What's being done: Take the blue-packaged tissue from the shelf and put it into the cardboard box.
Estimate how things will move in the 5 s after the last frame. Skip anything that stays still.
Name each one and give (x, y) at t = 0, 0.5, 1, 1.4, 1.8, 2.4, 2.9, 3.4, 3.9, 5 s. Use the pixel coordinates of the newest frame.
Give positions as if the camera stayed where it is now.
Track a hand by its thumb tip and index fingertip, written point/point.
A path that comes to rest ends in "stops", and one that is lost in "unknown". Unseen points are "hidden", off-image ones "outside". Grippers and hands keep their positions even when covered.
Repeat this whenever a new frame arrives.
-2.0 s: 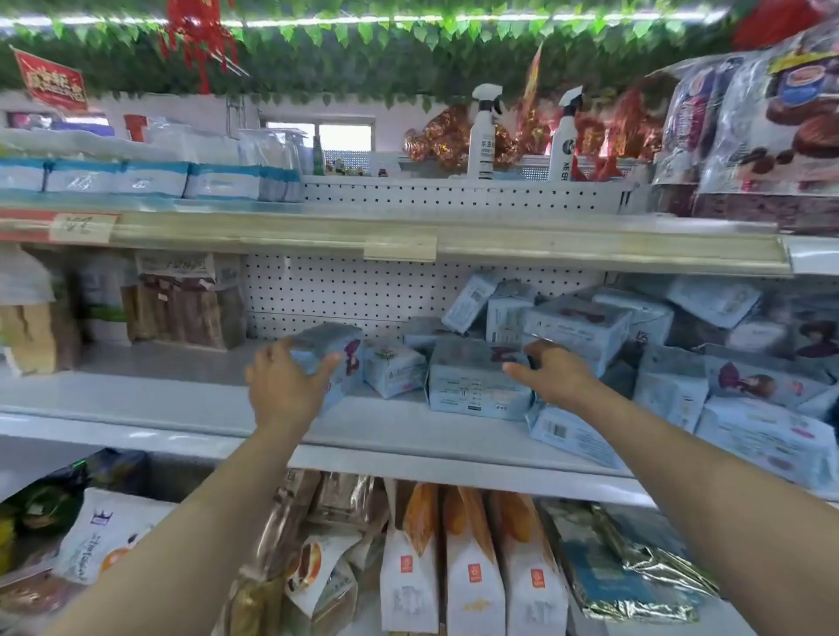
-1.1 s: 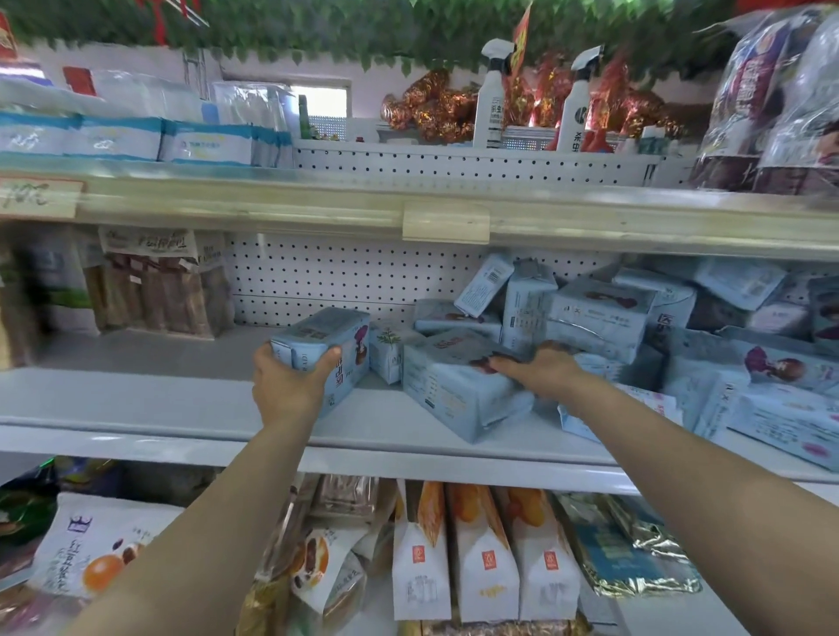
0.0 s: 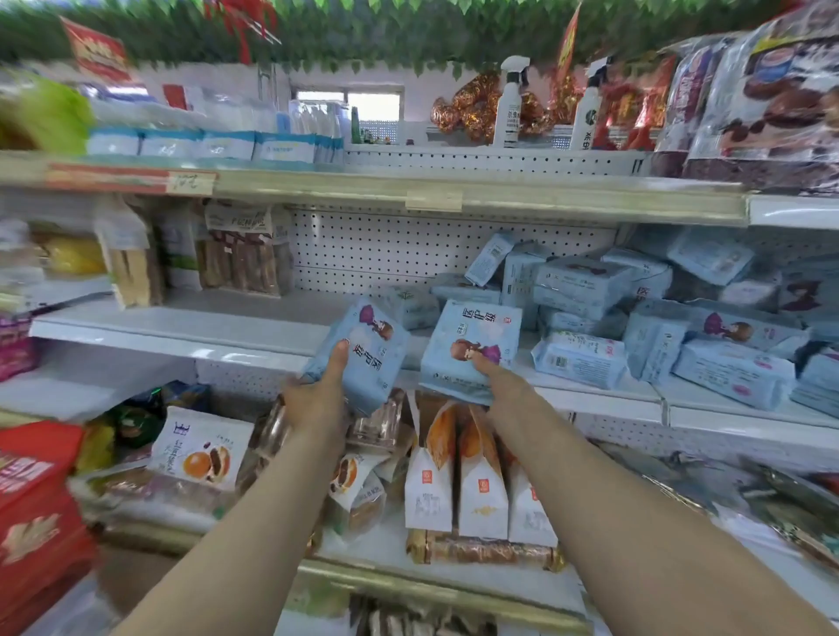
light blue tissue pack with cartoon girl: (359, 354) (485, 460) outside outside outside outside outside outside outside outside
light blue tissue pack with cartoon girl: (471, 349) (640, 486) outside outside outside outside outside outside outside outside
left hand: (349, 340)/(323, 366) (448, 448)/(457, 459) outside outside outside outside outside outside outside outside
right hand: (465, 357)/(468, 369) (628, 470)/(634, 479) outside outside outside outside outside outside outside outside

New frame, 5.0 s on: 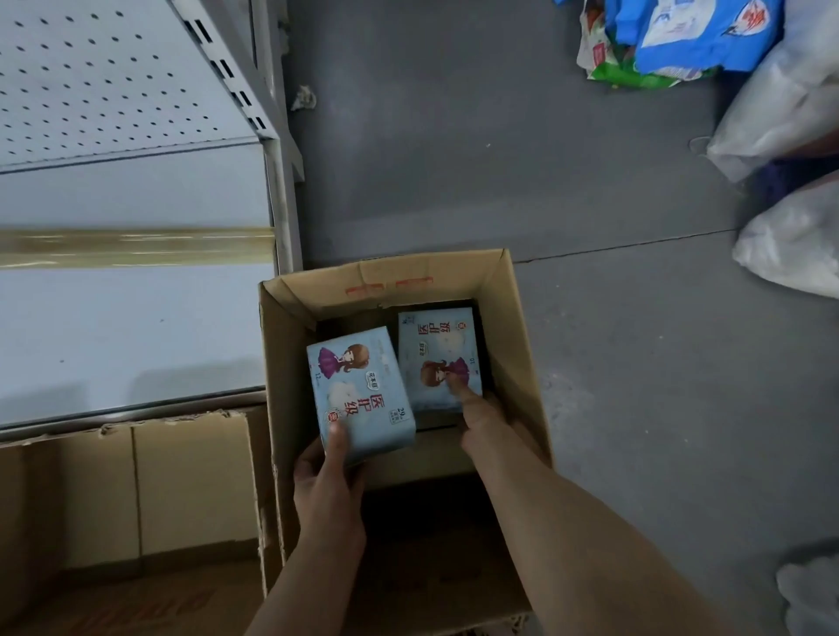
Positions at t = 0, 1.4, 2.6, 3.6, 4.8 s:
light blue tissue pack with cartoon girl: (439, 358) (435, 400) stops

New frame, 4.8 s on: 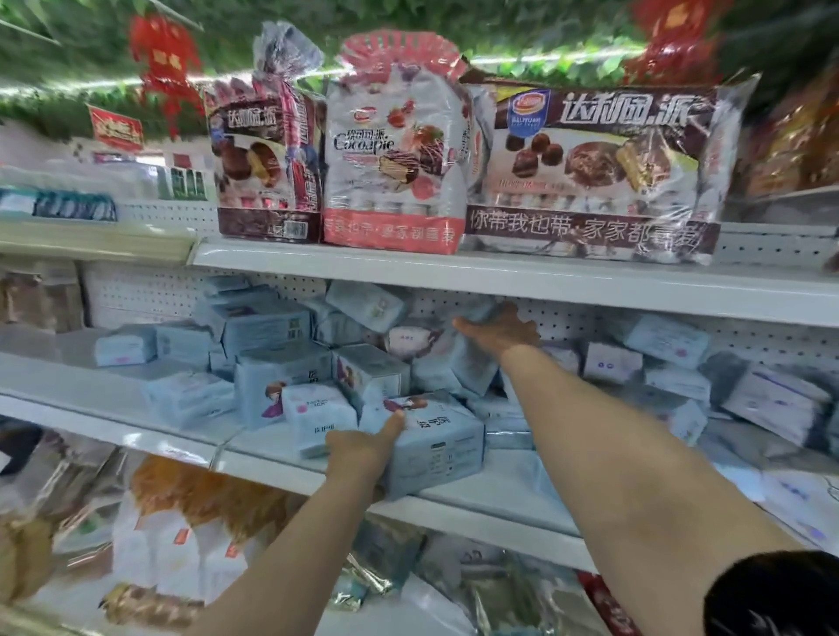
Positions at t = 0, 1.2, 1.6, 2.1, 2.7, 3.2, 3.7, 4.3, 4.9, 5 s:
light blue tissue pack with cartoon girl: (426, 439) (419, 457) (513, 555) hidden hidden outside outside outside outside outside
light blue tissue pack with cartoon girl: (461, 351) (479, 357) (741, 473) hidden hidden outside outside outside outside outside
left hand: (405, 413)/(358, 444) (426, 427)/(368, 443) (521, 540)/(422, 533) outside unknown
right hand: (450, 317)/(505, 308) (494, 323)/(543, 344) (737, 429)/(739, 443) unknown

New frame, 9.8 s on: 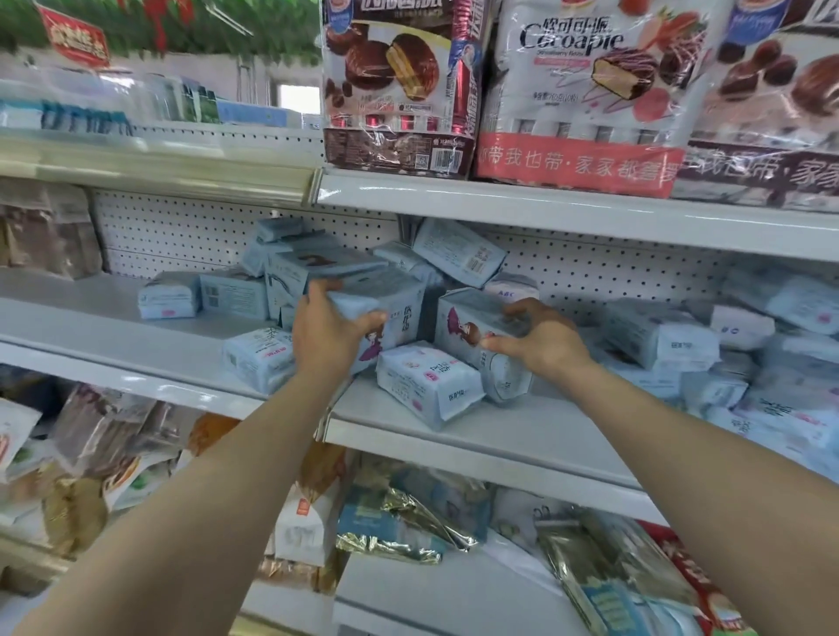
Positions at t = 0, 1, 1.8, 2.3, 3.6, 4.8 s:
light blue tissue pack with cartoon girl: (376, 312) outside hidden outside outside outside
light blue tissue pack with cartoon girl: (481, 342) outside hidden outside outside outside
left hand: (389, 312)/(338, 288) outside unknown
right hand: (476, 341)/(502, 314) outside unknown

